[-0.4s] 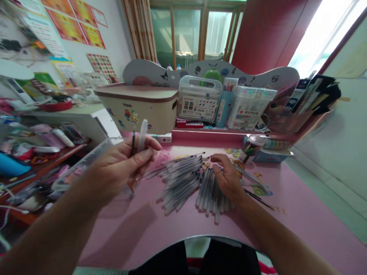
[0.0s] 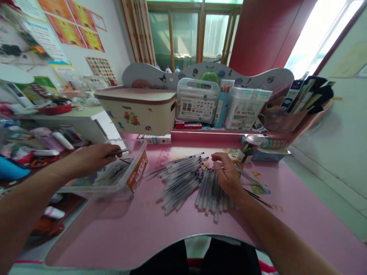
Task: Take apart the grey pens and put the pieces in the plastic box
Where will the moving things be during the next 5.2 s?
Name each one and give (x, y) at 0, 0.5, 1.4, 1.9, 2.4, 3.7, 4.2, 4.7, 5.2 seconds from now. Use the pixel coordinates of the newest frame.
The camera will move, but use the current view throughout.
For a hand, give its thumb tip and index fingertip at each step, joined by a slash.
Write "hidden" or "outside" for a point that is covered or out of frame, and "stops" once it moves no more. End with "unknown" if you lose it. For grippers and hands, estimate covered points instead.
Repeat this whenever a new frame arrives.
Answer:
grey translucent pen: hidden hidden hidden hidden (181, 156) (195, 160) (194, 160) (194, 161) (193, 169)
right hand: (216, 162)/(212, 158) (216, 162)/(212, 158) (215, 162)/(211, 159) (214, 163)/(210, 159) (214, 162)/(210, 160) (205, 170)/(200, 175) (204, 172)/(194, 169) (203, 171)/(194, 169) (209, 161)/(208, 168)

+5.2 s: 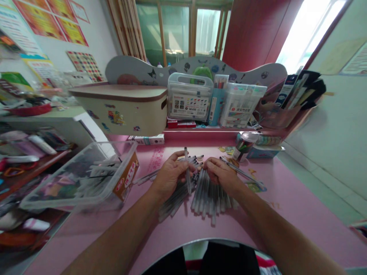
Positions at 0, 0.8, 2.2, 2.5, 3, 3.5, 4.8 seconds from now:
grey translucent pen: (188, 171) (185, 166) (185, 165) (185, 165) (182, 163) (164, 157) (184, 163)
thin black pen refill: hidden hidden hidden hidden hidden (197, 154) (174, 168)
left hand: (191, 162)/(188, 155) (193, 164)/(197, 163) (190, 162)/(193, 162) (189, 161)/(193, 162) (186, 160)/(191, 163) (172, 151)/(173, 152) (190, 162)/(194, 167)
right hand: (204, 162)/(204, 169) (207, 160)/(211, 176) (203, 166)/(206, 170) (203, 164)/(205, 173) (201, 170)/(204, 173) (205, 161)/(208, 166) (211, 163)/(205, 162)

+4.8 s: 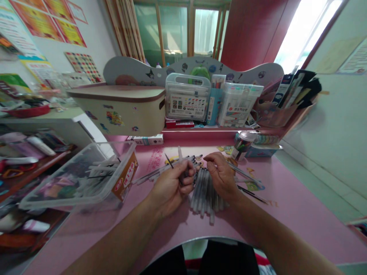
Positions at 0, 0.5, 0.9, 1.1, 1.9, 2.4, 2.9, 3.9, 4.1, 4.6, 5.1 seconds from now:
grey translucent pen: hidden (147, 177) (147, 177) (147, 177) (164, 163) (173, 155) (187, 162) (187, 169) (192, 185) (189, 162) (185, 162)
right hand: (209, 162)/(203, 161) (206, 164)/(202, 163) (207, 164)/(202, 162) (206, 164)/(202, 163) (207, 164)/(202, 162) (205, 165)/(201, 162) (198, 170)/(195, 176) (204, 161)/(200, 169) (205, 162)/(204, 167) (206, 159)/(210, 170) (204, 163)/(203, 162)

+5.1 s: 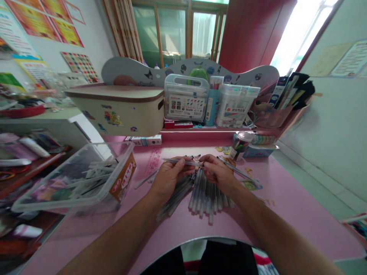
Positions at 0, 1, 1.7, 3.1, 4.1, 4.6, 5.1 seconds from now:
grey translucent pen: (183, 162) (183, 163) (183, 163) (179, 171) (189, 180) (108, 131) hidden
thin black pen refill: hidden hidden hidden (173, 172) (186, 189) (79, 148) hidden
left hand: (187, 158)/(190, 160) (186, 159)/(189, 161) (187, 159)/(190, 162) (180, 161)/(183, 169) (194, 179)/(196, 167) (135, 143)/(136, 137) (108, 167)/(105, 161)
right hand: (202, 163)/(201, 162) (199, 164)/(202, 173) (201, 162)/(199, 171) (198, 180)/(194, 175) (200, 171)/(192, 159) (208, 162)/(202, 154) (207, 163)/(200, 157)

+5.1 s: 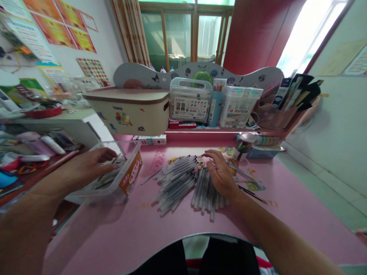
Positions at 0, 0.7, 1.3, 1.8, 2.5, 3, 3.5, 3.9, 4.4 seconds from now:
grey translucent pen: (152, 176) hidden hidden (174, 163) (189, 158) (187, 158) (187, 159) (187, 160) (190, 163)
left hand: (118, 164)/(116, 158) (154, 186)/(158, 178) (154, 180)/(154, 179) (175, 176)/(178, 174) (195, 161)/(195, 160) (193, 161)/(193, 159) (195, 162)/(193, 160) (195, 163)/(194, 161) (196, 166)/(196, 166)
right hand: (209, 162)/(203, 156) (207, 163)/(201, 158) (207, 163)/(200, 158) (207, 163)/(201, 158) (198, 171)/(196, 172) (196, 171)/(195, 179) (196, 170)/(191, 172) (196, 172)/(195, 179) (199, 173)/(200, 182)

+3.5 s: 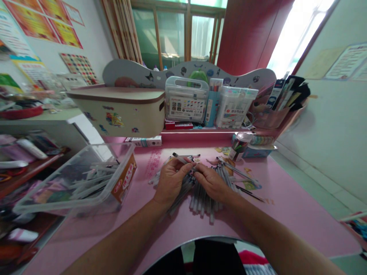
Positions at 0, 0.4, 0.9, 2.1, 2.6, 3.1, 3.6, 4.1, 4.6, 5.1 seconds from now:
grey translucent pen: (185, 160) (185, 162) (187, 165) (184, 180) (185, 165) (185, 165) (184, 163) (184, 164) (182, 161) (164, 156)
left hand: (193, 164)/(190, 162) (193, 165)/(192, 163) (195, 169)/(195, 168) (195, 172)/(195, 171) (192, 166)/(194, 161) (190, 163)/(194, 163) (189, 162)/(192, 161) (189, 162)/(193, 162) (186, 159)/(189, 160) (170, 151)/(173, 152)
right hand: (194, 172)/(189, 174) (194, 174)/(193, 181) (197, 176)/(198, 184) (202, 162)/(204, 172) (204, 161)/(207, 169) (202, 163)/(204, 172) (201, 166)/(203, 167) (203, 162)/(202, 170) (203, 170)/(206, 165) (202, 167)/(204, 170)

